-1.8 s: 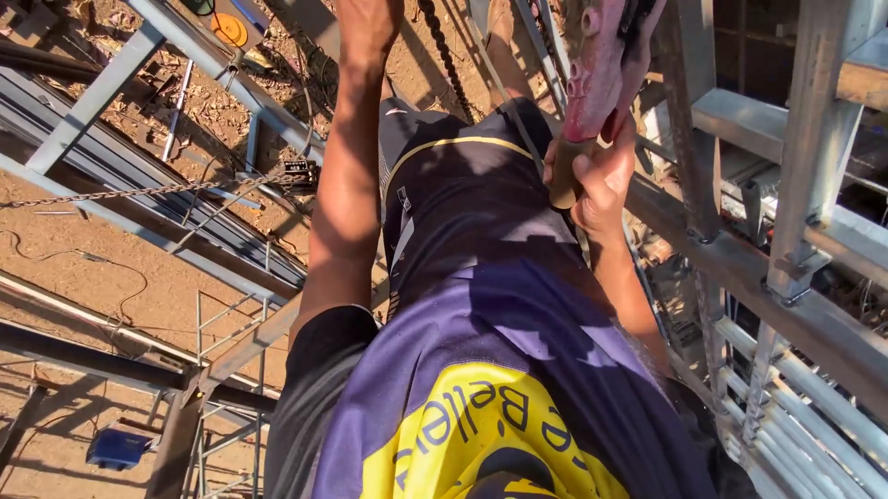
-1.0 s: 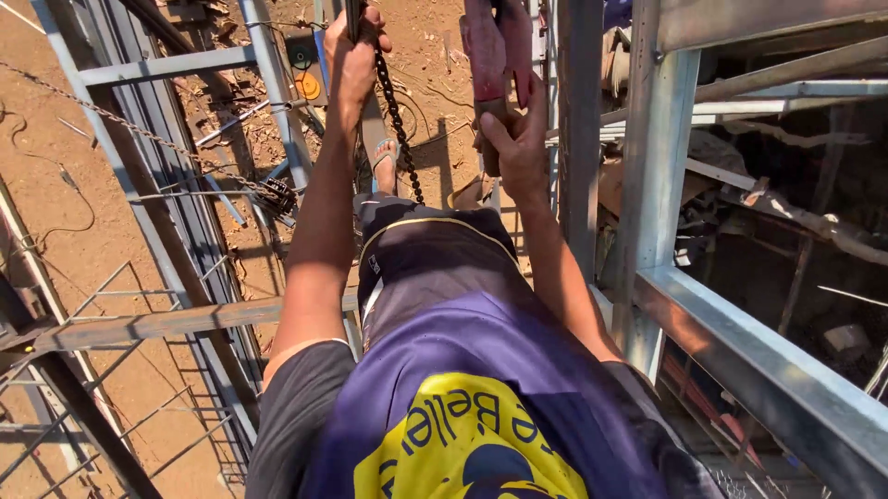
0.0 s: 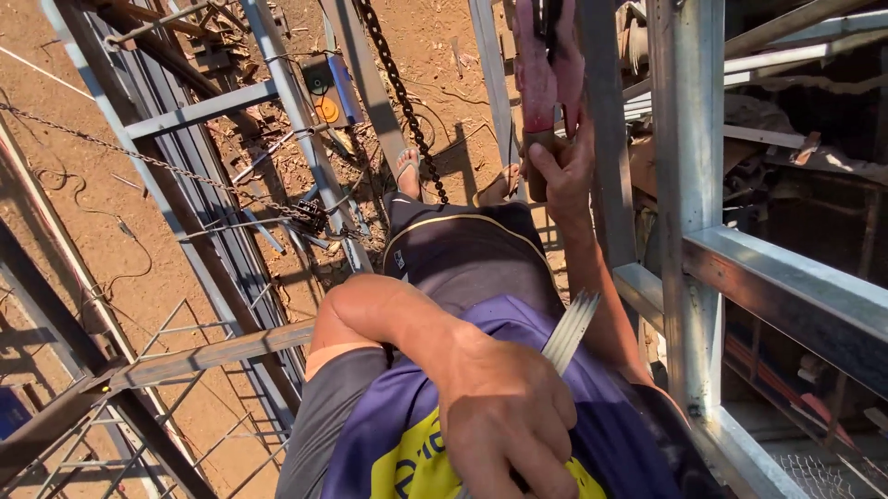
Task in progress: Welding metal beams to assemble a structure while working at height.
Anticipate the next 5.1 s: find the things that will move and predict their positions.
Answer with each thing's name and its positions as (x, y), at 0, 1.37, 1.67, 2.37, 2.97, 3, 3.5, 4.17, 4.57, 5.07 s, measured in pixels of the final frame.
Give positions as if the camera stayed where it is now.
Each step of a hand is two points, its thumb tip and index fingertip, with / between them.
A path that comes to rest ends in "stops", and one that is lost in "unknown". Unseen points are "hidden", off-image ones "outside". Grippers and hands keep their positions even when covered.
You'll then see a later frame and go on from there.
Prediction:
pink welding electrode holder: (547, 86) hidden hidden (448, 101) (427, 109) (429, 111) (472, 91) (461, 115) (409, 111) (409, 125)
bundle of grey welding rods: (552, 363) (561, 351) (415, 221) (415, 137) (476, 121) (483, 123) (548, 70) (708, 69) outside hidden
left hand: (512, 493)/(502, 472) (541, 446)/(565, 446) (421, 233)/(427, 252) (464, 143)/(479, 176) (528, 153)/(513, 141) (527, 158)/(510, 142) (494, 161)/(499, 132) (507, 163)/(484, 150) (472, 163)/(442, 149) (476, 162)/(456, 159)

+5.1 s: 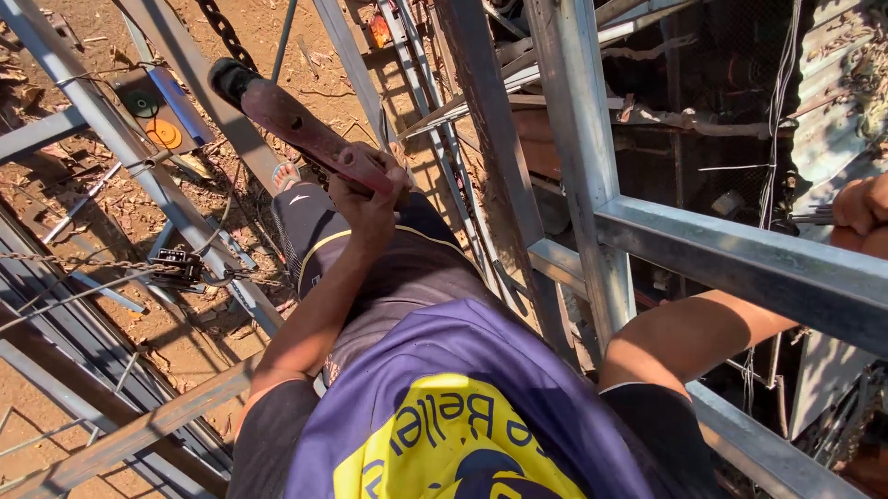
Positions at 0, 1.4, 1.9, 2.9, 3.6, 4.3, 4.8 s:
pink welding electrode holder: (316, 141) (397, 49) (394, 26) outside outside outside outside
bundle of grey welding rods: hidden (399, 1) (434, 16) hidden outside stops
left hand: (401, 170)/(378, 171) (472, 78)/(449, 74) (470, 60)/(446, 55) (491, 22)/(455, 23) (484, 26)/(444, 9) (476, 15)/(444, 5) (475, 13)/(446, 6)

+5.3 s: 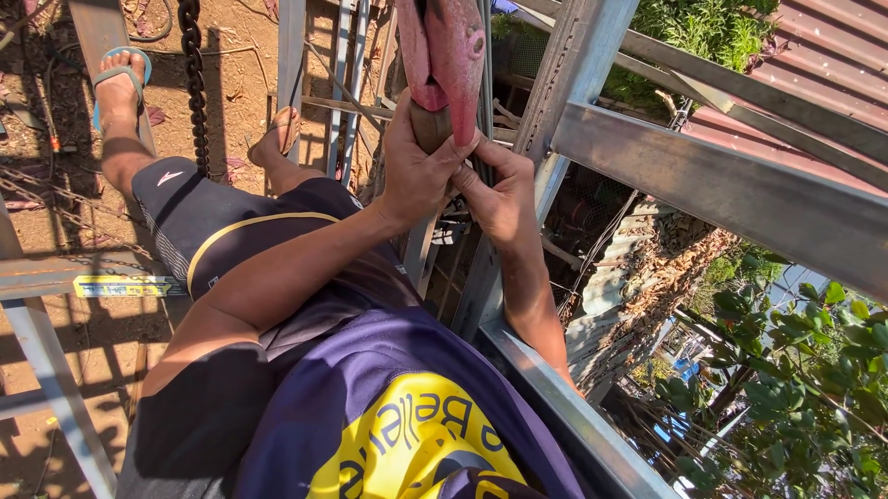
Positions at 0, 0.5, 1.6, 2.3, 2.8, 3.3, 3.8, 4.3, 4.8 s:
pink welding electrode holder: (441, 58) (438, 58) (399, 55) (421, 59) stops
bundle of grey welding rods: (486, 75) (484, 75) (454, 78) (471, 71) (478, 72) stops
left hand: (475, 131)/(450, 103) (474, 131)/(450, 98) (450, 122)/(418, 111) (463, 123)/(442, 97) (469, 126)/(447, 92) stops

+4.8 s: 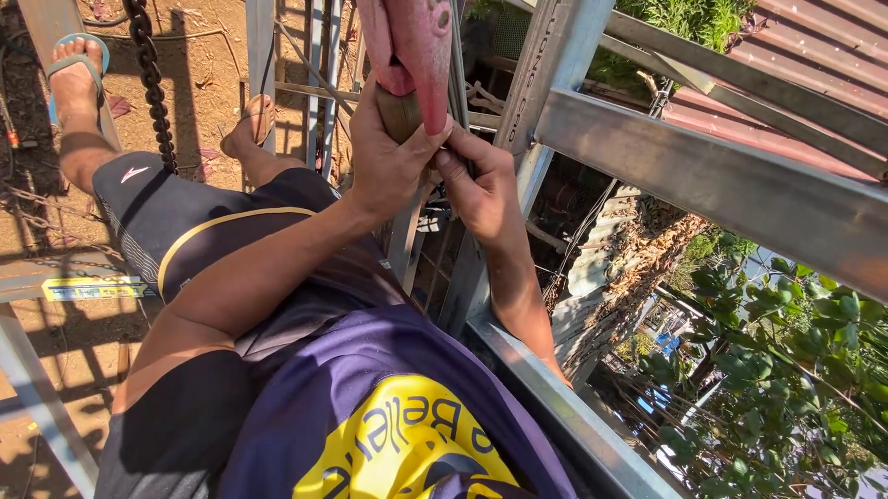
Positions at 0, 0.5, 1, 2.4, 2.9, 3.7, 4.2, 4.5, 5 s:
right hand: (436, 150)/(423, 116) (436, 149)/(419, 126) (436, 148)/(420, 125) (436, 149)/(421, 116) (434, 149)/(418, 120) (433, 150)/(416, 138) (434, 148)/(421, 117) (433, 149)/(417, 117) (432, 150)/(416, 124)

